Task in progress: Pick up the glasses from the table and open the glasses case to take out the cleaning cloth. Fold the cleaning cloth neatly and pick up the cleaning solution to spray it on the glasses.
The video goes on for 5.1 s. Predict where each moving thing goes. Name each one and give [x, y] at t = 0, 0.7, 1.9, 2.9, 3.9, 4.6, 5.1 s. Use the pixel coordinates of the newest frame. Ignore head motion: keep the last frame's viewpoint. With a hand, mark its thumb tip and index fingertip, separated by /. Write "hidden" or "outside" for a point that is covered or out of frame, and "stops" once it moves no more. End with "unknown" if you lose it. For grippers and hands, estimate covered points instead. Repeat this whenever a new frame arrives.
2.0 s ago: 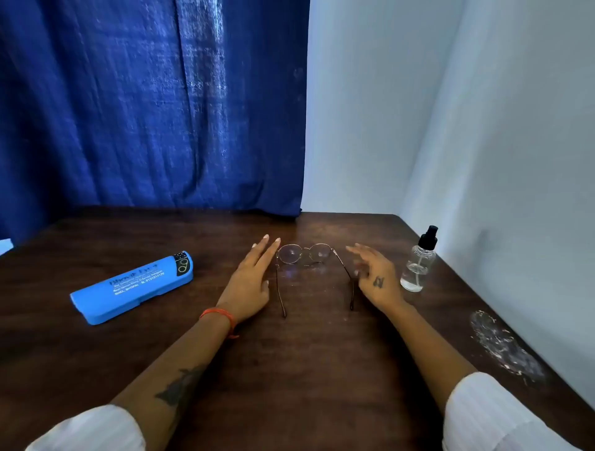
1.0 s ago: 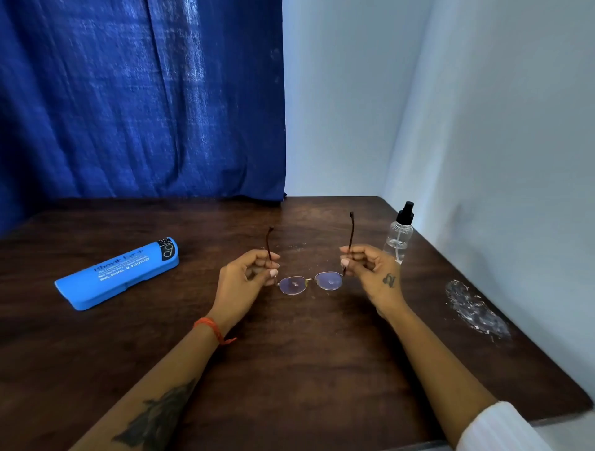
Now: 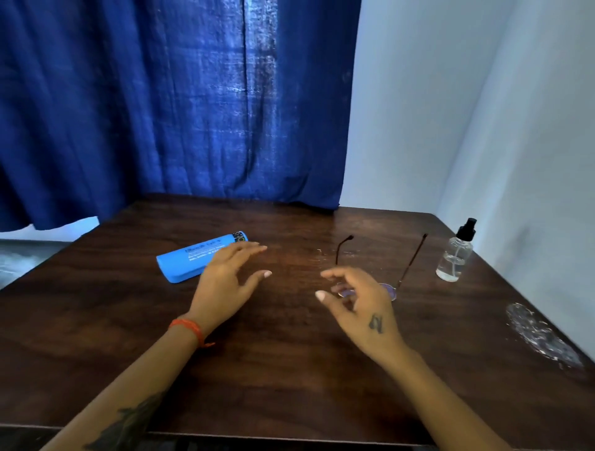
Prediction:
blue glasses case: [200, 258] [196, 259] [248, 277] [242, 275] [251, 278] stops
yellow cleaning cloth: hidden hidden [237, 282] [236, 275] [320, 322] [305, 340] [310, 338]
left hand: [269, 271]/[264, 247] [200, 271]/[152, 225] [241, 308]/[220, 247] [240, 300]/[206, 233] [305, 323]/[311, 294] [296, 354]/[294, 331] [278, 307]/[283, 313]
right hand: [317, 293]/[320, 275] [204, 270]/[202, 232] [243, 254]/[249, 251] [252, 260]/[249, 259] [332, 287]/[321, 271] [335, 332]/[328, 320] [339, 304]/[334, 307]

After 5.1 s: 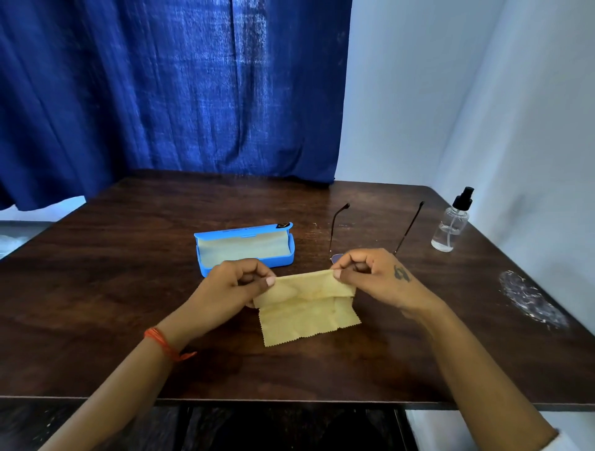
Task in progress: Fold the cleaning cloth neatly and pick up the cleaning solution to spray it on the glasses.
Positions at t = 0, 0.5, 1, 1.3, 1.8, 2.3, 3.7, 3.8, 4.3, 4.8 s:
left hand: [273, 278]/[279, 283] [266, 275]/[275, 271] [286, 333]/[288, 323] [285, 298]/[290, 275] [298, 328]/[290, 312] [283, 290]/[289, 256] [299, 297]/[294, 280] [300, 311]/[298, 296] [284, 305]/[303, 301] [328, 278]/[320, 229]
right hand: [334, 274]/[330, 276] [332, 271]/[326, 269] [354, 309]/[344, 313] [334, 294]/[337, 281] [327, 261]/[328, 253] [305, 278]/[293, 268] [312, 293]/[311, 276] [309, 309]/[307, 287] [336, 302]/[320, 300] [376, 301]/[370, 284]

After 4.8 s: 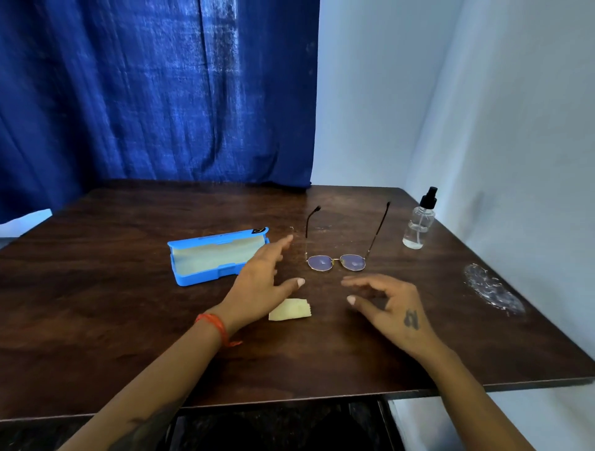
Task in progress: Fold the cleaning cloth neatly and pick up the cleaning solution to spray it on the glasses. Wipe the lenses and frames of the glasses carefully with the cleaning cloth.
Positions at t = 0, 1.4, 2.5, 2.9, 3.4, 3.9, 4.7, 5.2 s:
metal-framed glasses: [336, 260] [338, 256] [336, 221] [335, 220] [334, 220] [334, 221] [330, 221] [330, 225]
clear spray bottle with black cap: [420, 220] [439, 240] [356, 244] [363, 242] [373, 248] [377, 248] [403, 233] [401, 228]
left hand: [303, 279]/[294, 231] [309, 257]/[315, 249] [306, 227]/[310, 223] [304, 227]/[310, 223] [303, 225]/[308, 222] [304, 226]/[309, 222] [300, 226]/[307, 218] [299, 228]/[305, 220]
right hand: [350, 298]/[342, 282] [429, 237]/[452, 188] [344, 250]/[346, 202] [350, 243]/[363, 194] [361, 249]/[369, 206] [363, 246]/[379, 203] [383, 230]/[414, 199] [335, 247]/[358, 212]

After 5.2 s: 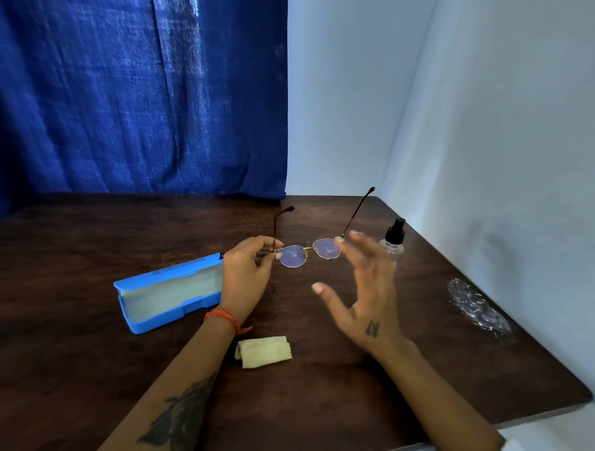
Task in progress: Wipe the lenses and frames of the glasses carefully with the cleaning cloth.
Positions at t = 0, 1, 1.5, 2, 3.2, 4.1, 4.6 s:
metal-framed glasses: [309, 249] [314, 252] [321, 249] [319, 252] [316, 253] [314, 252] [311, 252]
yellow cleaning cloth: [263, 352] [302, 255] [304, 261] [302, 256] stops
left hand: [274, 253]/[281, 243] [286, 258]/[293, 247] [295, 255]/[296, 238] [289, 252]/[292, 241] [280, 249]/[282, 237] stops
right hand: [316, 279]/[341, 237] [306, 255]/[303, 245] [308, 261]/[304, 253] [297, 263]/[304, 247] [308, 262]/[296, 242] [315, 266]/[303, 255] [309, 267]/[298, 258]

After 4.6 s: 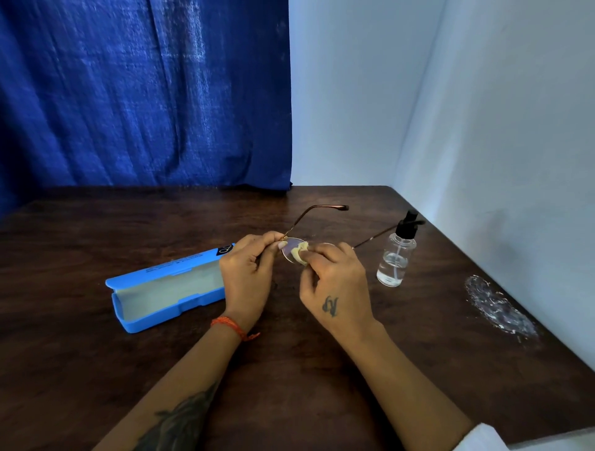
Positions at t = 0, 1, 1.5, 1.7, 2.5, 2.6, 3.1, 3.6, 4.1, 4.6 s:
metal-framed glasses: [313, 247] [312, 239] [299, 249] [302, 248] [297, 244] [292, 242] [289, 244] stops
yellow cleaning cloth: [301, 252] [350, 233] [335, 238] [339, 237] [317, 245] [309, 245] [306, 244] [306, 246] stops
left hand: [277, 241]/[279, 228] [268, 228]/[272, 216] [301, 254]/[296, 229] [307, 252]/[306, 229] [299, 242]/[301, 235] [294, 241]/[297, 234] [291, 243]/[292, 235] stops
right hand: [310, 264]/[300, 253] [361, 231]/[356, 224] [348, 237]/[341, 228] [351, 236]/[345, 227] [334, 244]/[326, 233] [326, 249]/[315, 236] [317, 257]/[308, 242] [312, 264]/[305, 250] [311, 267]/[304, 254] [311, 274]/[304, 256]

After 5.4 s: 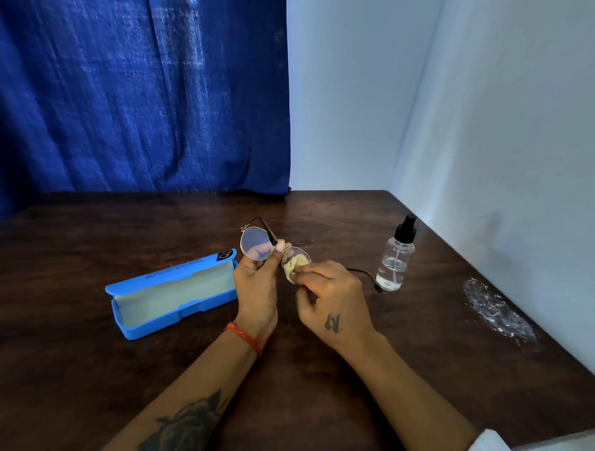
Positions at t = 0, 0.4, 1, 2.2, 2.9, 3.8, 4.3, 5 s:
metal-framed glasses: [278, 248] [278, 248] [295, 233] [298, 241] [297, 241] [297, 250] [302, 257] [299, 256]
yellow cleaning cloth: [297, 267] [295, 264] [328, 254] [300, 262] [318, 260] [296, 233] [293, 230] [296, 235]
left hand: [285, 244]/[287, 243] [283, 245]/[283, 240] [293, 233]/[294, 231] [298, 241]/[301, 245] [296, 239]/[303, 241] [297, 249]/[306, 245] [298, 254]/[308, 253] [295, 254]/[306, 248]
right hand: [303, 283]/[291, 277] [295, 281]/[293, 273] [322, 251]/[322, 240] [311, 275]/[301, 271] [327, 270]/[321, 263] [317, 246]/[294, 234] [310, 248]/[288, 234] [315, 248]/[291, 238]

